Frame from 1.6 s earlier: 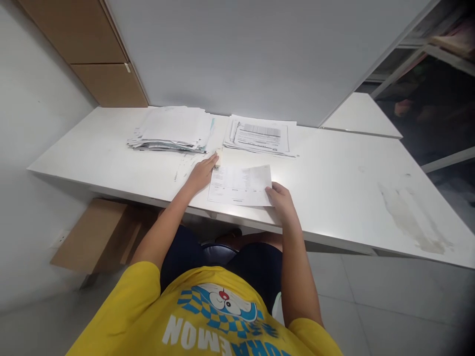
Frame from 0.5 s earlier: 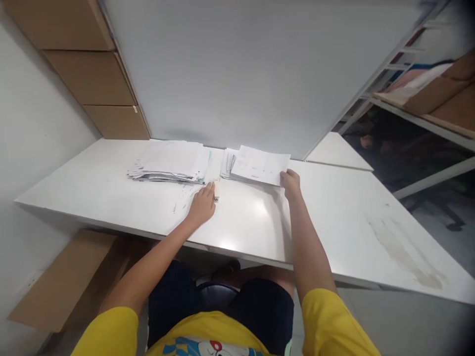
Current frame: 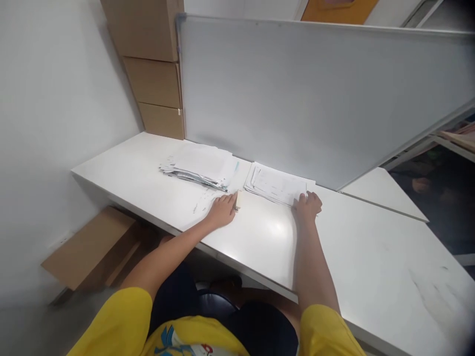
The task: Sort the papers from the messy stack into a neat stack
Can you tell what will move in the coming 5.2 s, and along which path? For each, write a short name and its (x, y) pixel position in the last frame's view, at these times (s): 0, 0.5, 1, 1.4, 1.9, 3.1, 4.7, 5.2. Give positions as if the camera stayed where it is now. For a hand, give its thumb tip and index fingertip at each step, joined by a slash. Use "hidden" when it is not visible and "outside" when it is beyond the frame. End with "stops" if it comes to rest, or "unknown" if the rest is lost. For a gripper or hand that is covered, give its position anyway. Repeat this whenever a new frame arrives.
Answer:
paper set with printed table: hidden (211, 163) (225, 156) (211, 167) (207, 174) (197, 246) (218, 250) (231, 254)
left hand: (231, 208)/(237, 194) (208, 183)/(211, 168) (213, 157)/(219, 151) (197, 167)/(199, 162) (187, 174)/(187, 169) (175, 242)/(179, 240) (196, 236)/(189, 223) unknown
right hand: (301, 192)/(304, 189) (313, 235)/(310, 232) (324, 238)/(318, 235) (324, 239)/(320, 236) (324, 240)/(320, 236) (231, 283)/(225, 284) (256, 264)/(253, 255) (308, 261)/(304, 258)

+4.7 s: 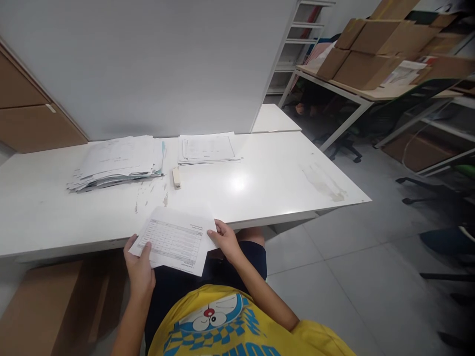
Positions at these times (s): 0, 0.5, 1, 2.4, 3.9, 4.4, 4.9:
paper set with printed table: (175, 240) (183, 236) (185, 187) hidden hidden hidden (212, 210)
right hand: (207, 230)/(206, 224) (240, 202)/(239, 202) (230, 183)/(226, 186) unknown

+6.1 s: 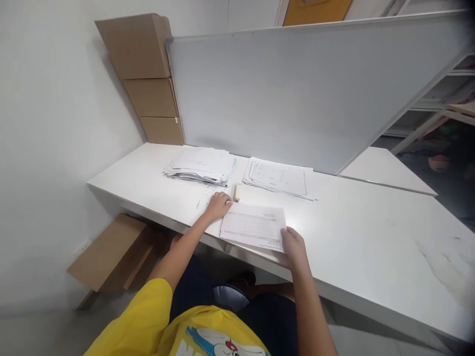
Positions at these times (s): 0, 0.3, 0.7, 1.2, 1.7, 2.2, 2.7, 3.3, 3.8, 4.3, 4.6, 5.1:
paper set with printed table: (253, 226) (253, 221) (254, 221) (252, 220) (258, 217) (256, 219) (284, 207) (274, 175) (278, 169) stops
white paper set with handwriting: hidden hidden hidden hidden hidden hidden hidden hidden (209, 159) (218, 176) (227, 179) (303, 247)
left hand: (230, 203)/(231, 204) (230, 202)/(232, 201) (230, 202)/(232, 204) (232, 201)/(232, 199) (237, 206)/(242, 193) (230, 203)/(242, 198) (232, 196)/(230, 179) (231, 196)/(229, 183) (208, 165)/(202, 155) (214, 176)/(218, 172) (219, 177)/(228, 176) (295, 261)/(311, 253)
right hand: (280, 230)/(279, 231) (279, 223)/(277, 224) (281, 223)/(278, 223) (279, 218)/(274, 220) (284, 222)/(282, 223) (283, 224)/(279, 224) (312, 219)/(308, 219) (293, 187)/(297, 184) (320, 322)/(325, 300) (320, 258)/(318, 240) (311, 237)/(317, 230) (330, 264)/(307, 248)

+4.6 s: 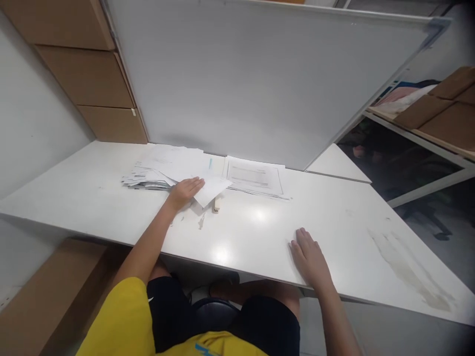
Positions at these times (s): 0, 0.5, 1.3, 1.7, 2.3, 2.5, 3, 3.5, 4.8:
white paper set with handwriting: (206, 190) (293, 262) (273, 267) (269, 285) (240, 239) (233, 236) (227, 235) (238, 235) (243, 241)
left hand: (197, 189)/(207, 187) (287, 278)/(301, 265) (226, 274)/(234, 270) (246, 282)/(238, 272) (213, 235)/(206, 226) (211, 235)/(204, 228) (209, 236)/(199, 226) (213, 240)/(206, 226) (208, 227)/(214, 222)
right hand: (295, 243)/(297, 232) (325, 281)/(297, 261) (314, 295)/(304, 278) (305, 309)/(297, 290) (273, 246)/(275, 232) (276, 241)/(273, 226) (270, 243)/(269, 225) (278, 251)/(272, 241) (276, 243)/(269, 236)

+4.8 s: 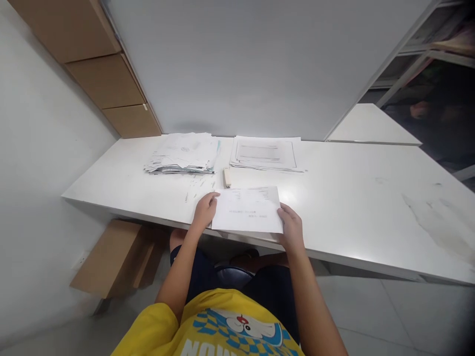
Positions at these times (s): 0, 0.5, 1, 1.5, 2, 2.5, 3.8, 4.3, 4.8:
white paper set with handwriting: (247, 210) (260, 201) (257, 204) (256, 200) (257, 200) (261, 196) (259, 154) stops
small cream stapler: (228, 177) (228, 177) hidden hidden hidden (228, 176) (217, 190) (218, 198) hidden
left hand: (214, 199)/(220, 195) (222, 202)/(221, 191) (229, 181)/(233, 170) (228, 172)/(234, 165) (230, 173)/(234, 165) (229, 172)/(235, 166) (224, 178)/(230, 179) (226, 179)/(232, 183) (231, 183)/(232, 185)
right hand: (278, 209)/(273, 204) (285, 197)/(285, 192) (288, 198)/(282, 192) (286, 199)/(279, 196) (285, 198)/(279, 196) (292, 196)/(286, 193) (269, 165)/(272, 162) (209, 157)/(208, 151) (194, 161)/(198, 156)

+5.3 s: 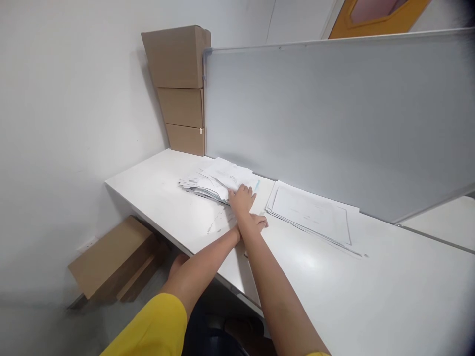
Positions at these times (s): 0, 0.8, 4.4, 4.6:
white paper set with stamp: (227, 176) (227, 166) (313, 281) (324, 284)
left hand: (262, 225)/(267, 229) (267, 216)/(265, 219) unknown
right hand: (232, 190)/(242, 185) (225, 178)/(231, 178) (379, 348)/(363, 340) unknown

